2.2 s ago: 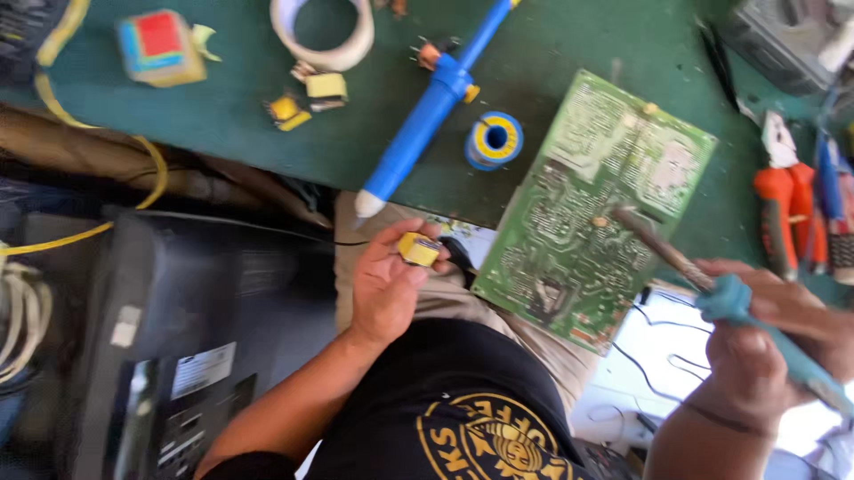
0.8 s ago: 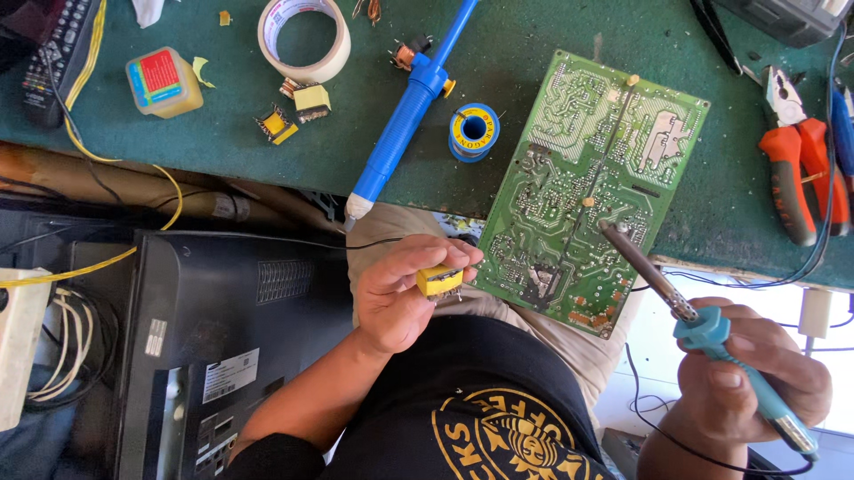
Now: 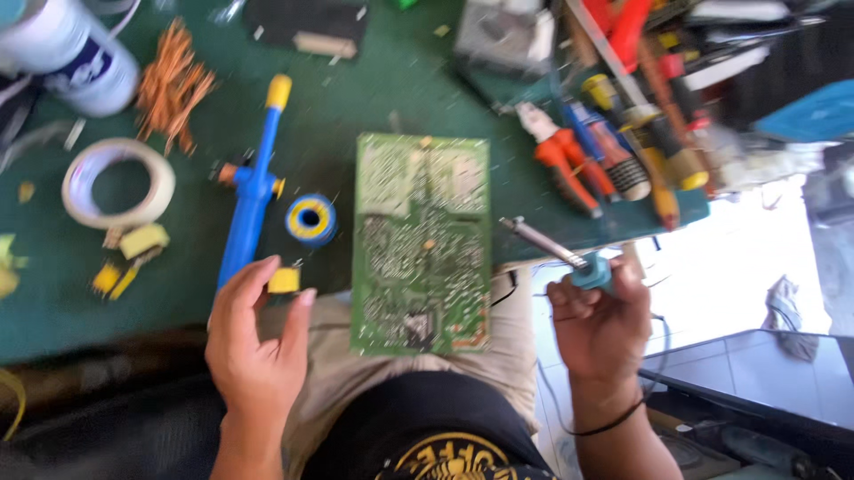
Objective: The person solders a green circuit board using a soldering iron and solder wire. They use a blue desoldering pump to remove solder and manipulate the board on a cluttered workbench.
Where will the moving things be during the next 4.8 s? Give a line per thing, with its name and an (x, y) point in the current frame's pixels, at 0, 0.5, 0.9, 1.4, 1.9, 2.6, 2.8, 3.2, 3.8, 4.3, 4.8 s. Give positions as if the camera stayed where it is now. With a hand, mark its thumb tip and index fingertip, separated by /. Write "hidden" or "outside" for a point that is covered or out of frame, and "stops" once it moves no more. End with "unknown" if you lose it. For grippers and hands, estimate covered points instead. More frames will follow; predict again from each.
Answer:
teal-handled soldering iron: (588, 273) (608, 283) (620, 291) (626, 301) (623, 303) (611, 301) (606, 306) (593, 311) (574, 320) (626, 297) (620, 293)
small yellow transformer: (283, 280) (273, 227) (266, 219) stops
left hand: (305, 293)/(271, 265) (277, 234)/(272, 224) (442, 298)/(430, 260) (525, 255)/(542, 199) (503, 247)/(585, 216) (492, 213)/(503, 193) (477, 229)/(551, 193) (489, 216)/(540, 197) (439, 178)/(436, 141) (499, 246)/(430, 251) (514, 282)/(444, 281)
right hand: (617, 274)/(615, 283) (637, 294)/(627, 287) (646, 308)/(640, 295) (650, 323)/(646, 305) (637, 329)/(643, 311) (605, 330)/(636, 315) (597, 332)/(629, 323) (583, 339)/(600, 338) (579, 349)/(572, 344) (649, 323)/(648, 310) (647, 311)/(637, 311)

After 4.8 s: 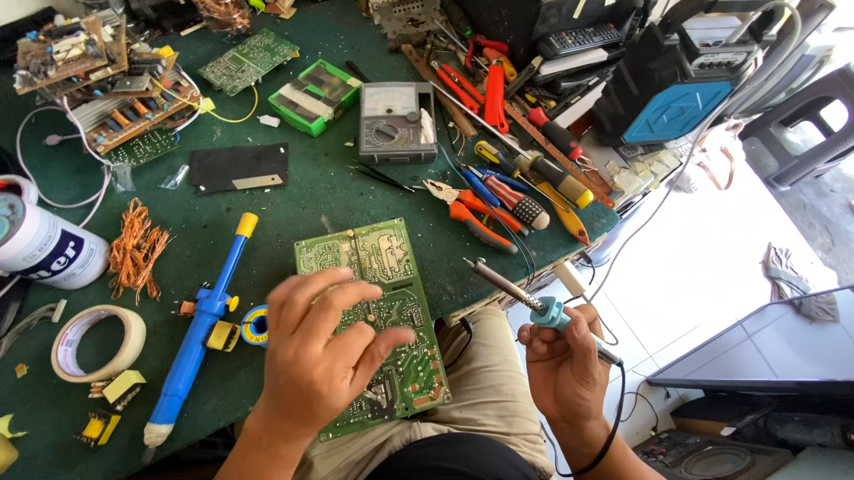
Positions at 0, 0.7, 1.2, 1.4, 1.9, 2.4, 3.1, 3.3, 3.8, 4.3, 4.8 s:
teal-handled soldering iron: (548, 313) (560, 321) (480, 363) (481, 373) (402, 6) outside outside (383, 6) (428, 11) (432, 64) (498, 195)
large green and brown circuit board with heatsinks: (374, 327) (374, 327) (374, 327) (373, 315) (326, 164) (316, 146) (309, 160) (307, 164) (325, 171) (332, 230) (291, 238)
blue and yellow solder wire spool: (256, 325) (256, 325) (256, 325) (256, 325) (256, 325) (276, 319) (195, 261) (190, 266) stops
left hand: (415, 333)/(361, 348) (294, 377)/(277, 377) (326, 435)/(307, 413) (321, 434)/(320, 431) (218, 187)/(191, 147) (292, 334)/(281, 299) (220, 262)/(185, 230) (290, 237)/(241, 202) (319, 230)/(273, 221) (327, 310)/(279, 303) (305, 324)/(265, 312)
right hand: (574, 323)/(568, 326) (587, 334)/(584, 324) (456, 423)/(471, 394) (457, 416)/(472, 404) (382, 97)/(402, 59) (360, 48)/(376, 5) (360, 61)/(374, 14) (366, 69)/(380, 25) (394, 71)/(432, 17) (401, 119)/(439, 78) (506, 222)/(496, 209)

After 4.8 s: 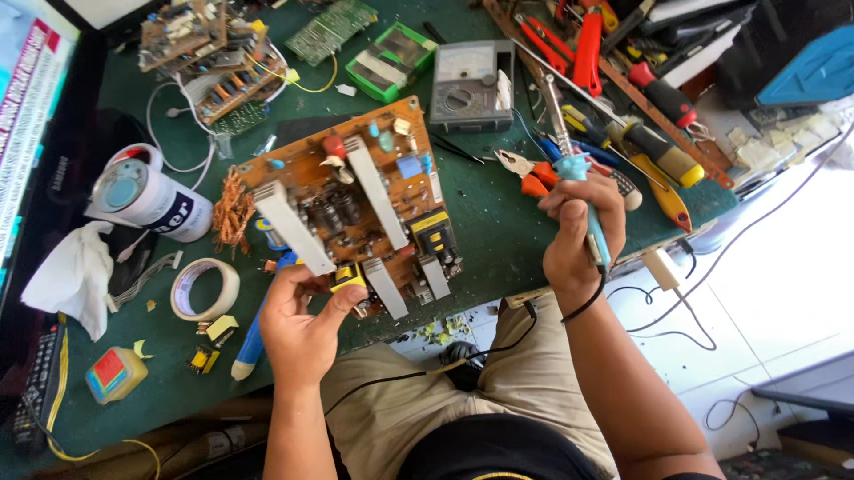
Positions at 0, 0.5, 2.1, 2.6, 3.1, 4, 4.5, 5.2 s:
teal-handled soldering iron: (572, 168) (577, 166) hidden hidden (557, 192) (539, 197) (595, 277) (490, 285)
large green and brown circuit board with heatsinks: (352, 207) (346, 218) outside outside outside outside hidden hidden
small green and brown circuit board with white transformer: (184, 33) (184, 33) (184, 33) (184, 33) (182, 17) (347, 207) (403, 298) (396, 299)
left hand: (363, 291)/(329, 275) (354, 281)/(330, 277) outside outside (201, 20)/(104, 3) (328, 276)/(241, 176) (383, 350)/(351, 261) (370, 361)/(333, 282)

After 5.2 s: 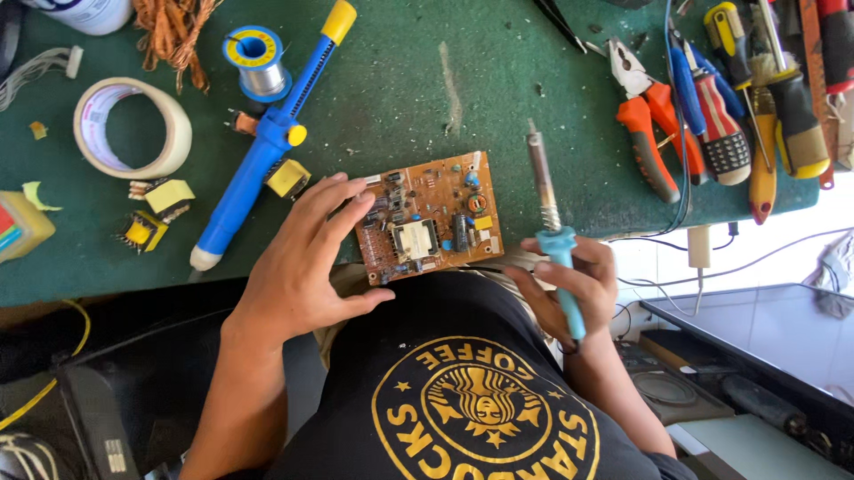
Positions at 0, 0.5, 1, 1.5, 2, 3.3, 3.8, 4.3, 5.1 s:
teal-handled soldering iron: (556, 243) (541, 246) (544, 245) (586, 228) (579, 92) (583, 102) stops
small green and brown circuit board with white transformer: (426, 217) (429, 226) (427, 226) (442, 231) (435, 206) stops
left hand: (394, 295)/(371, 200) (393, 294)/(376, 212) (388, 294)/(363, 205) (406, 318)/(362, 213) (356, 171)/(358, 223) (357, 186)/(364, 193) stops
right hand: (512, 275)/(543, 274) (505, 268)/(529, 269) (506, 266)/(535, 271) (530, 240)/(550, 246) (523, 139)/(577, 107) (535, 154)/(581, 133) (534, 155)/(581, 134) (530, 154)/(582, 132) (529, 154)/(572, 132)

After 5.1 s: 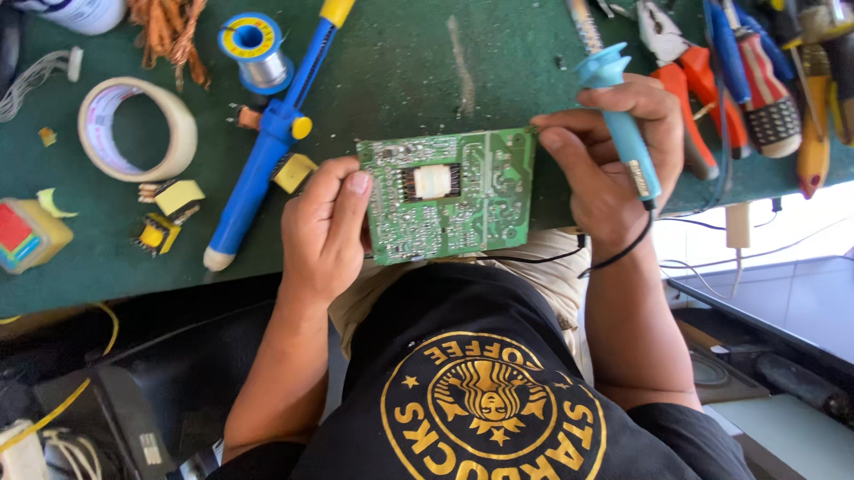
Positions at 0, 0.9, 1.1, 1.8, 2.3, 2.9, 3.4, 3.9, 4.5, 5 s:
teal-handled soldering iron: (603, 68) (712, 169) (615, 225) (594, 226) (598, 224) (656, 256) (589, 234) (671, 71) (584, 214) (596, 246)
small green and brown circuit board with white transformer: (447, 195) (468, 257) (454, 255) (452, 247) (459, 238) (462, 143) (456, 153) (481, 106) (461, 166) (454, 170)
left hand: (358, 180)/(368, 182) (409, 295)/(428, 308) (412, 289)/(432, 302) (393, 292)/(430, 301) (402, 248)/(423, 231) (470, 91)/(478, 49) (423, 238)/(414, 231) (423, 143)/(415, 142) (422, 268)/(429, 256) (357, 255)/(345, 249)
right hand: (549, 128)/(599, 102) (613, 228)/(712, 214) (564, 247)/(616, 262) (559, 250)/(591, 252) (541, 255)/(598, 258) (661, 313)/(677, 269) (542, 264)/(574, 263) (566, 127)/(617, 130) (538, 242)/(565, 252) unknown

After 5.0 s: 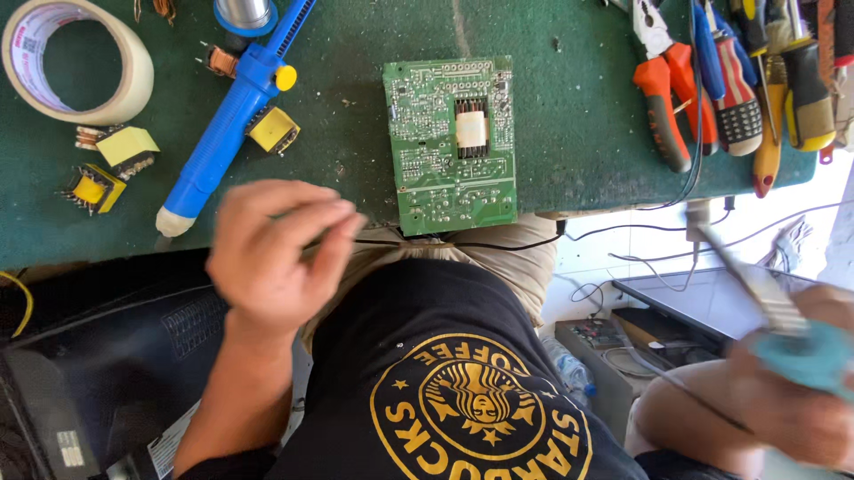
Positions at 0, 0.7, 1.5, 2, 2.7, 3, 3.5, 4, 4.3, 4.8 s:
teal-handled soldering iron: (597, 225) (605, 266) (542, 266) (551, 266) (552, 298) (549, 296) (546, 298) (544, 299) (546, 299) (551, 299)
blue and yellow solder wire spool: (246, 12) (246, 12) (446, 293) (416, 288) (389, 256) (396, 258) (401, 257) (399, 254) (369, 177) (338, 96)
left hand: (359, 219)/(346, 211) (200, 97)/(186, 60) (486, 303)/(471, 275) (448, 297)/(439, 259) (427, 236)/(403, 219) (432, 239)/(408, 221) (436, 239)/(413, 217) (434, 233)/(411, 213) (405, 174)/(375, 129) (247, 126)/(236, 74)

